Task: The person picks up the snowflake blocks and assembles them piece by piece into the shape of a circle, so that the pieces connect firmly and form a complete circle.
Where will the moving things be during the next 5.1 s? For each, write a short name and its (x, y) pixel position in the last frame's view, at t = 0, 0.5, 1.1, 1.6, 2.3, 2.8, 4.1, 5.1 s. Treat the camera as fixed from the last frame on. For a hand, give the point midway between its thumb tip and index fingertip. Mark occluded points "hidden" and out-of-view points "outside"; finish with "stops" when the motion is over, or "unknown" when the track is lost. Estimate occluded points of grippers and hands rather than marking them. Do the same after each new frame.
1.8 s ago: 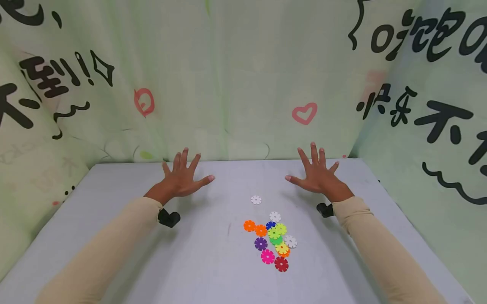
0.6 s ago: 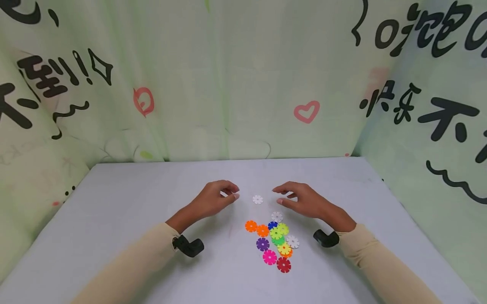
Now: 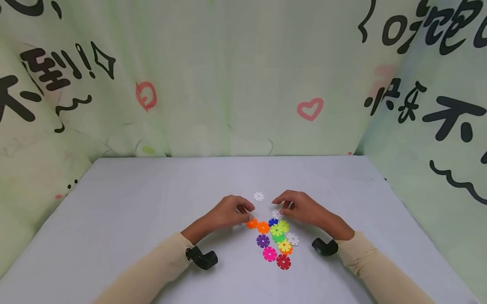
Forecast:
orange snowflake block: (252, 224) (252, 222) (251, 223) (251, 222) (250, 209) (253, 208) (245, 216) (242, 214)
white snowflake block: (277, 215) (277, 216) (279, 217) (279, 216) (265, 206) (262, 205) (250, 208) (244, 204)
left hand: (260, 213) (263, 219) (262, 224) (260, 219) (257, 205) (259, 204) (258, 206) (253, 202)
right hand: (283, 207) (283, 213) (284, 217) (284, 212) (271, 204) (269, 204) (261, 206) (264, 194)

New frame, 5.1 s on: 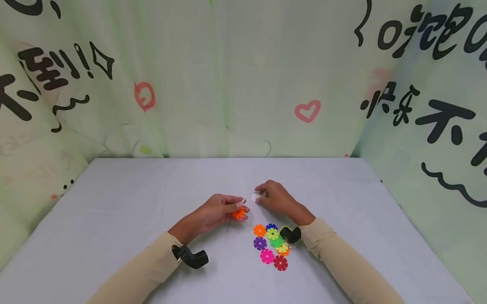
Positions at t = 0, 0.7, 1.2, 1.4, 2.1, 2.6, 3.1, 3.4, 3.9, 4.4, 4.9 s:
orange snowflake block: (239, 215) (237, 216) (233, 210) (235, 211) (237, 209) (238, 210) (236, 215) (232, 214) (228, 212) (227, 214) (225, 217)
white snowflake block: (256, 198) (255, 198) (255, 189) (252, 192) (249, 195) (248, 197) (244, 198) (240, 195) (232, 194) (229, 196) (228, 196)
left hand: (250, 202) (249, 204) (248, 201) (250, 202) (252, 202) (254, 202) (252, 203) (245, 198) (242, 199) stops
right hand: (262, 195) (260, 194) (261, 188) (258, 191) (255, 193) (255, 192) (261, 191) (264, 210) (264, 223) (263, 230) (264, 222)

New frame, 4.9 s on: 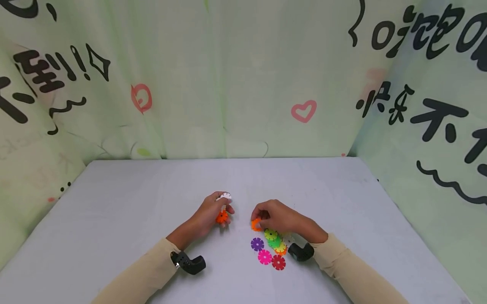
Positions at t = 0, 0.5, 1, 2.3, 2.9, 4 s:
orange snowflake block: (222, 218) (221, 220) (221, 221) (225, 225) (221, 227) (217, 231)
white snowflake block: hidden hidden hidden (229, 216) (223, 218) (220, 222)
white snowflake block: (226, 197) (231, 205) (233, 207) (235, 209) (226, 209) (225, 214)
orange snowflake block: (256, 225) (250, 213) (244, 204) (242, 207) (233, 202) (235, 207)
right hand: (261, 222) (257, 210) (253, 202) (251, 206) (266, 216) (272, 224)

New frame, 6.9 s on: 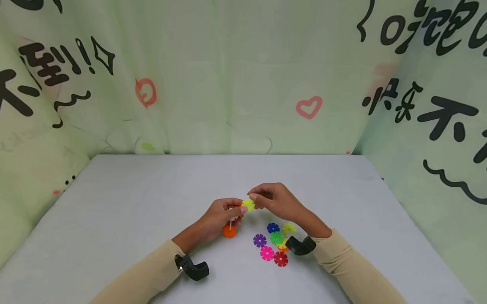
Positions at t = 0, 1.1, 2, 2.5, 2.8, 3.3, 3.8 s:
orange snowflake block: (230, 231) (223, 231) (222, 235) (221, 236) (223, 237) stops
white snowflake block: hidden (226, 213) (227, 218) (227, 219) (229, 221) stops
orange snowflake block: hidden (230, 205) (232, 210) (231, 212) (234, 215) stops
yellow-green snowflake block: (248, 205) (237, 199) (239, 204) (238, 205) (241, 207) stops
green snowflake block: (277, 238) (277, 238) (275, 237) (270, 229) (265, 224) (260, 215) (256, 207)
left hand: (253, 206) (243, 195) (246, 200) (247, 198) (250, 201) stops
right hand: (256, 196) (277, 222) (276, 237) (273, 231) (270, 221) (264, 210) (263, 204)

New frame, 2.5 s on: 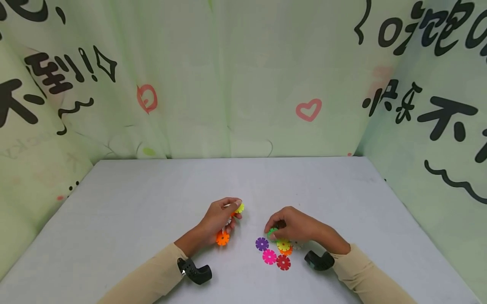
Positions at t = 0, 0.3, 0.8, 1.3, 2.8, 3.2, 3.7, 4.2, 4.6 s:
orange snowflake block: (223, 239) (224, 240) (224, 243) (226, 242) (226, 241) (223, 244) (229, 244) (230, 245) (228, 249)
green snowflake block: (272, 232) (267, 226) (261, 218) (257, 210) (245, 202) (244, 205) (238, 201) (243, 204) (246, 208)
right hand: (274, 234) (271, 224) (265, 213) (264, 207) (267, 211) (275, 220) (278, 227) (278, 233) (279, 225)

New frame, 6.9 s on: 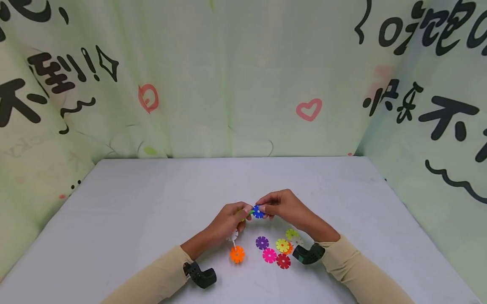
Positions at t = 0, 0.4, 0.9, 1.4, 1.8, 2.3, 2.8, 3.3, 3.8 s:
white snowflake block: (234, 244) (235, 245) (230, 241) (229, 240) (226, 243) (228, 245) (230, 246) (230, 250) (229, 253)
white snowflake block: (234, 236) (234, 237) (228, 234) (224, 233) (221, 235) (222, 237) (223, 239) (223, 242) (223, 244)
yellow-green snowflake block: (236, 217) (235, 215) (233, 214) (229, 216) (227, 218) (228, 220) (228, 220) (229, 223) (230, 225)
green snowflake block: (251, 211) (250, 212) (241, 212) (233, 212) (230, 213) (232, 215) (231, 214) (233, 218) (235, 219)
blue snowflake block: (258, 211) (257, 211) (249, 207) (241, 203) (239, 206) (241, 208) (238, 208) (240, 211) (242, 214)
purple snowflake block: (262, 242) (262, 242) (262, 242) (262, 242) (262, 242) (260, 242) (262, 236) (260, 227) (256, 219)
left hand: (259, 211) (258, 211) (254, 207) (246, 200) (245, 201) (247, 202) (245, 203) (249, 205) (251, 208)
right hand: (265, 206) (262, 204) (263, 201) (265, 220) (265, 231) (264, 240) (264, 234) (264, 224) (260, 217)

